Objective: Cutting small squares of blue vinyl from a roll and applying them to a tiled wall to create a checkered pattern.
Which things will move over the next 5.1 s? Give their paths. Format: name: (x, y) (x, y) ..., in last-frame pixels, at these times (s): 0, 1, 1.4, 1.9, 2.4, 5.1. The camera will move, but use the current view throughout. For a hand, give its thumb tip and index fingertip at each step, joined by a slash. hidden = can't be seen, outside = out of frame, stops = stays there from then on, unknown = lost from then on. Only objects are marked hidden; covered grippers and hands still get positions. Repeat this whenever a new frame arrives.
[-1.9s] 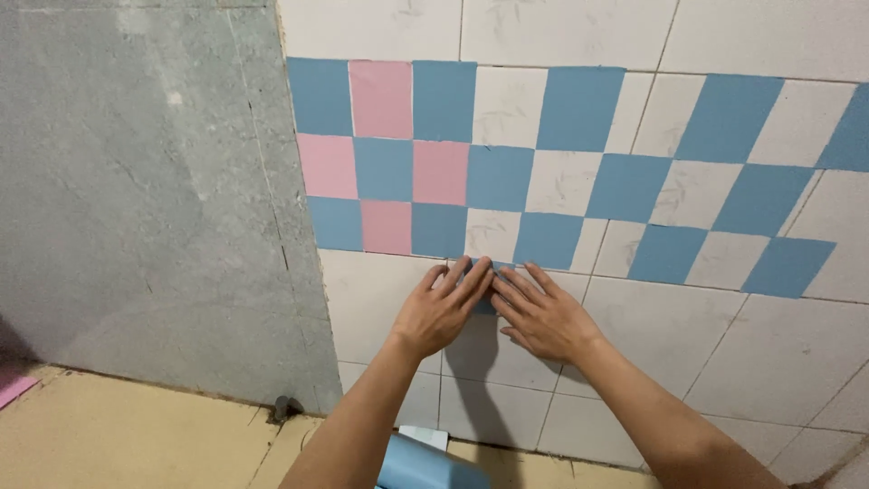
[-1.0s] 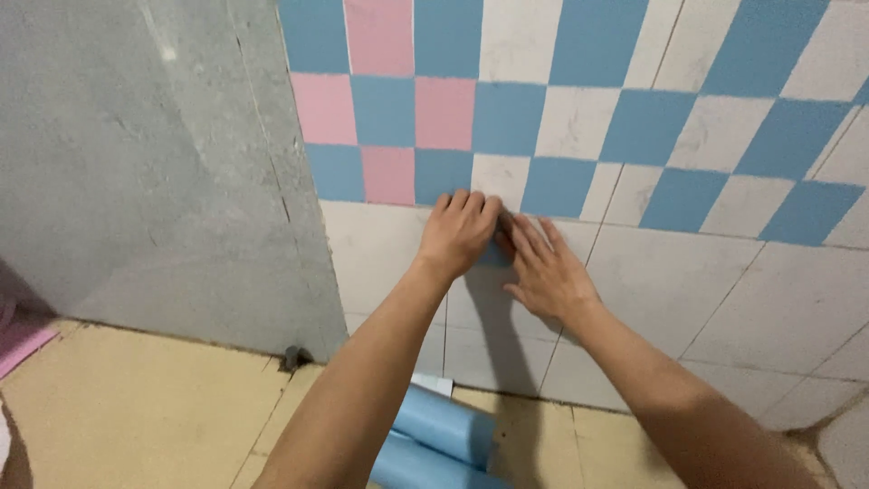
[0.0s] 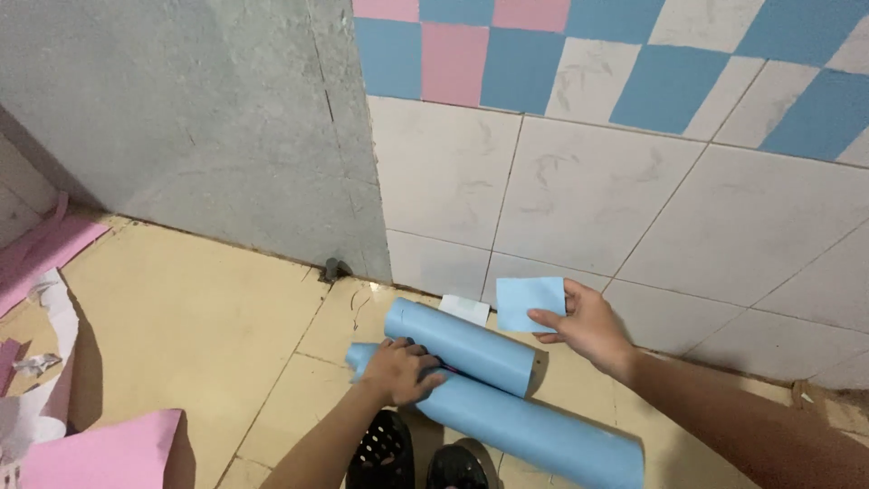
small blue vinyl square: (530, 303) (521, 300) (529, 276) (499, 145) (487, 223) (562, 205)
red thread snips: hidden hidden hidden (422, 373) hidden (458, 364)
long blue vinyl roll: (500, 420) (482, 415) stops
short blue vinyl roll: (459, 346) (459, 346) (459, 346) (456, 323) (453, 369) (453, 369)
left hand: (441, 376)/(432, 365) (430, 377)/(427, 378) (434, 376)/(430, 378) (402, 329)/(413, 322) (325, 420)/(315, 425) (462, 372)/(472, 374)
right hand: (533, 320)/(536, 303) (525, 317)/(524, 298) (524, 278)/(534, 281) (499, 142)/(506, 139) (480, 231)/(499, 225) (532, 227)/(555, 156)

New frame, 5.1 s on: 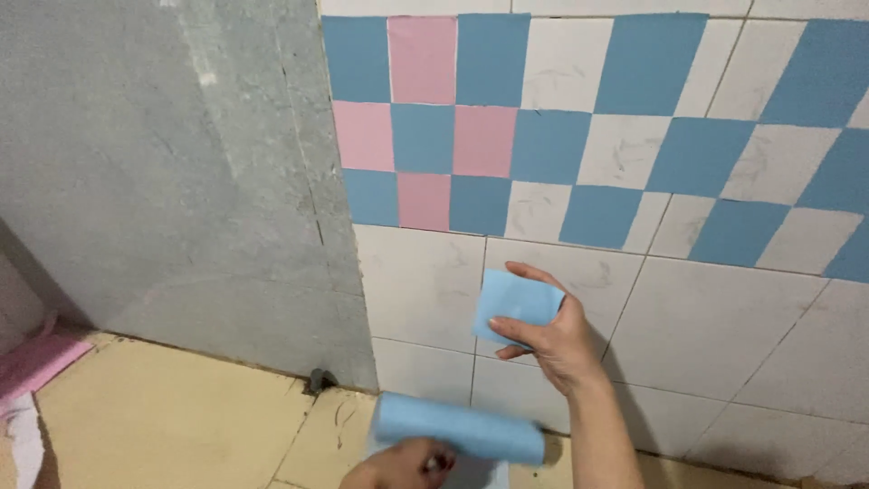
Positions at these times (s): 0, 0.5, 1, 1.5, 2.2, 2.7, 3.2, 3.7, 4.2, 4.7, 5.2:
small blue vinyl square: (516, 308) (465, 326) (495, 306) (488, 306) (479, 310) (459, 345) (443, 413) (436, 435) (435, 440) stops
red thread snips: (436, 465) (388, 349) (423, 370) (433, 361) (426, 354) (416, 376) (405, 436) (401, 455) (400, 455) (401, 454) (403, 448)
left hand: (440, 473)/(450, 475) (426, 343)/(425, 333) (437, 374)/(440, 334) (448, 365)/(450, 340) (440, 357)/(441, 337) (428, 380)/(432, 364) (417, 440)/(424, 438) (409, 463)/(408, 456) (414, 457)/(406, 448) (414, 455)/(406, 445) (415, 449)/(406, 440)
right hand: (491, 329)/(507, 267) (448, 355)/(446, 288) (473, 328)/(482, 280) (464, 329)/(474, 281) (456, 330)/(470, 284) (441, 363)/(453, 331) (427, 429)/(434, 417) (420, 451)/(425, 443) (414, 459)/(429, 440) (411, 464)/(427, 442) (412, 456)/(429, 433)

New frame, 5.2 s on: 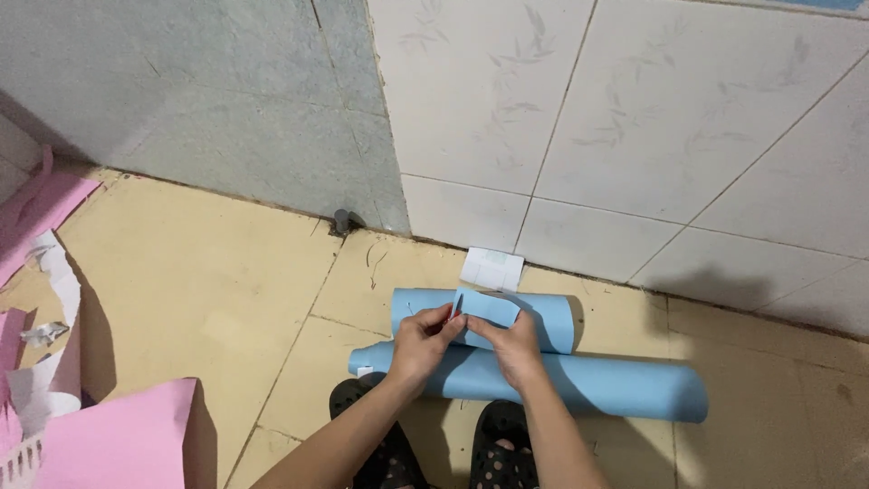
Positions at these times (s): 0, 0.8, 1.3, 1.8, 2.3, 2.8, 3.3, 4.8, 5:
small blue vinyl square: (486, 311) (484, 314) (493, 307) (505, 267) (548, 242) (557, 235) (553, 238) (547, 247) (548, 246)
red thread snips: (452, 316) (448, 306) (432, 327) (414, 271) (461, 280) (480, 292) stops
left hand: (466, 319)/(454, 307) (458, 314)/(454, 307) (436, 344)/(437, 340) (463, 275)/(462, 269) (477, 287)/(490, 255) (490, 301)/(486, 310) (494, 300)/(495, 301) (491, 296)/(493, 286) (491, 296)/(494, 283)
right hand: (462, 324)/(480, 300) (460, 327)/(475, 304) (476, 311)/(493, 295) (538, 258)/(575, 198) (518, 278)/(540, 221) (521, 274)/(548, 220) (519, 276)/(543, 222) (515, 281)/(536, 230) (513, 282)/(534, 231)

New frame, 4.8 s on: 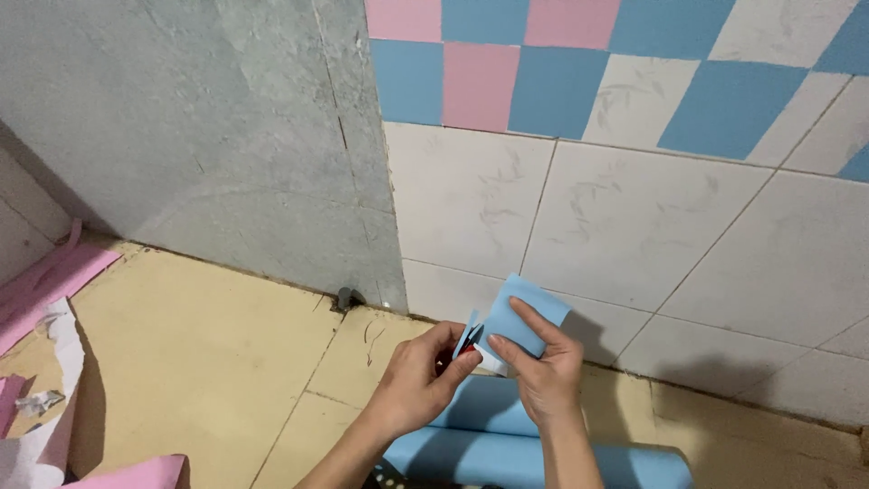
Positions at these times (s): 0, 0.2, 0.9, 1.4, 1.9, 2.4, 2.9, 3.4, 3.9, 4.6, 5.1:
small blue vinyl square: (521, 319) (521, 318) (518, 319) (515, 320) (510, 322) (507, 326) (506, 326) (504, 326) (500, 330) (497, 332) (493, 337)
red thread snips: (466, 349) (466, 349) (466, 346) (465, 345) (465, 340) (462, 339) (458, 340) (457, 340) (455, 335) stops
left hand: (473, 357)/(475, 350) (472, 357)/(476, 347) (471, 355)/(475, 345) (472, 351)/(474, 343) (473, 348)/(474, 336) (474, 345)/(471, 332) (471, 346)/(469, 334) (470, 342)/(469, 331) (468, 341)/(468, 328) (467, 337)/(465, 325) (465, 334)/(463, 321)
right hand: (495, 347)/(512, 304) (494, 348)/(510, 306) (488, 349)/(503, 306) (486, 350)/(499, 308) (483, 352)/(495, 311) (479, 355)/(492, 309) (477, 357)/(495, 304) (476, 361)/(492, 306) (475, 364)/(487, 309) (472, 369)/(484, 311) (470, 370)/(479, 313)

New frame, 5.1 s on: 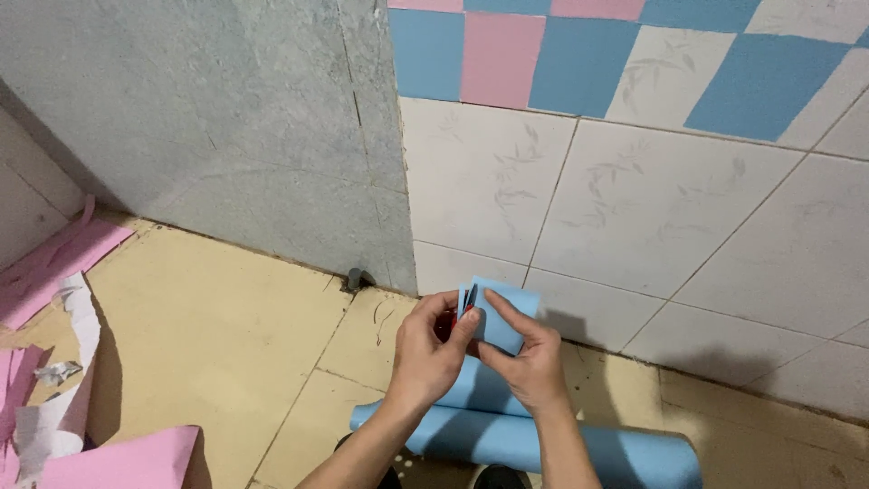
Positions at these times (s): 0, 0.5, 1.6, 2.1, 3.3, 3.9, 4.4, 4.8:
small blue vinyl square: (501, 319) (496, 321) (502, 319) (514, 278) (484, 206) (505, 192) (552, 268) (516, 282)
red thread snips: (458, 315) (455, 312) (425, 403) hidden hidden hidden hidden hidden
left hand: (474, 316)/(472, 303) (471, 313)/(468, 301) (452, 349)/(458, 356) (464, 291)/(463, 294) (548, 253)/(558, 225) (557, 255)/(554, 209) (586, 267)/(576, 227) (532, 249)/(504, 233)
right hand: (477, 352)/(487, 295) (476, 354)/(482, 297) (484, 346)/(498, 284) (535, 314)/(560, 262) (533, 240)/(539, 183) (590, 207)/(554, 209) (607, 227)/(577, 230) (590, 294)/(533, 240)

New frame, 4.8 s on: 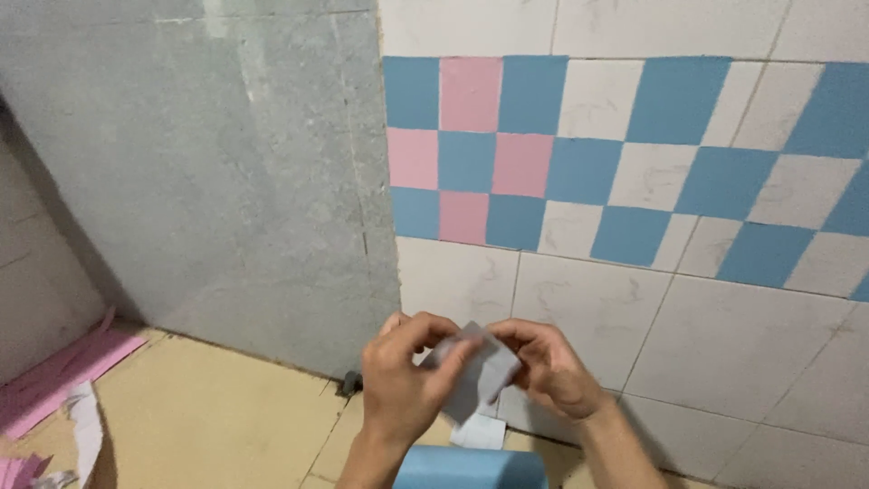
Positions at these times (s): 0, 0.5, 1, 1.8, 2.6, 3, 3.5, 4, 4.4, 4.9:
small blue vinyl square: (471, 369) (487, 347) (510, 339) (511, 354) (536, 334) (524, 351) (513, 330) (489, 337) (521, 325) (529, 327)
red thread snips: hidden hidden outside hidden (473, 390) (434, 361) (421, 354) (442, 410) (415, 355) (444, 371)
left hand: (479, 346)/(461, 335) (461, 343)/(464, 359) outside outside/(438, 485) (473, 356)/(493, 359) (473, 350)/(476, 352) (443, 343)/(454, 321) (468, 364)/(471, 369) (449, 358)/(436, 326) (487, 370)/(485, 373)
right hand: (521, 378)/(486, 341) (478, 371)/(480, 334) (495, 357)/(498, 326) (500, 380)/(495, 346) (526, 334)/(534, 299) (517, 360)/(517, 306) (544, 319)/(546, 301) (551, 339)/(525, 267) (531, 341)/(528, 307) (529, 340)/(533, 305)

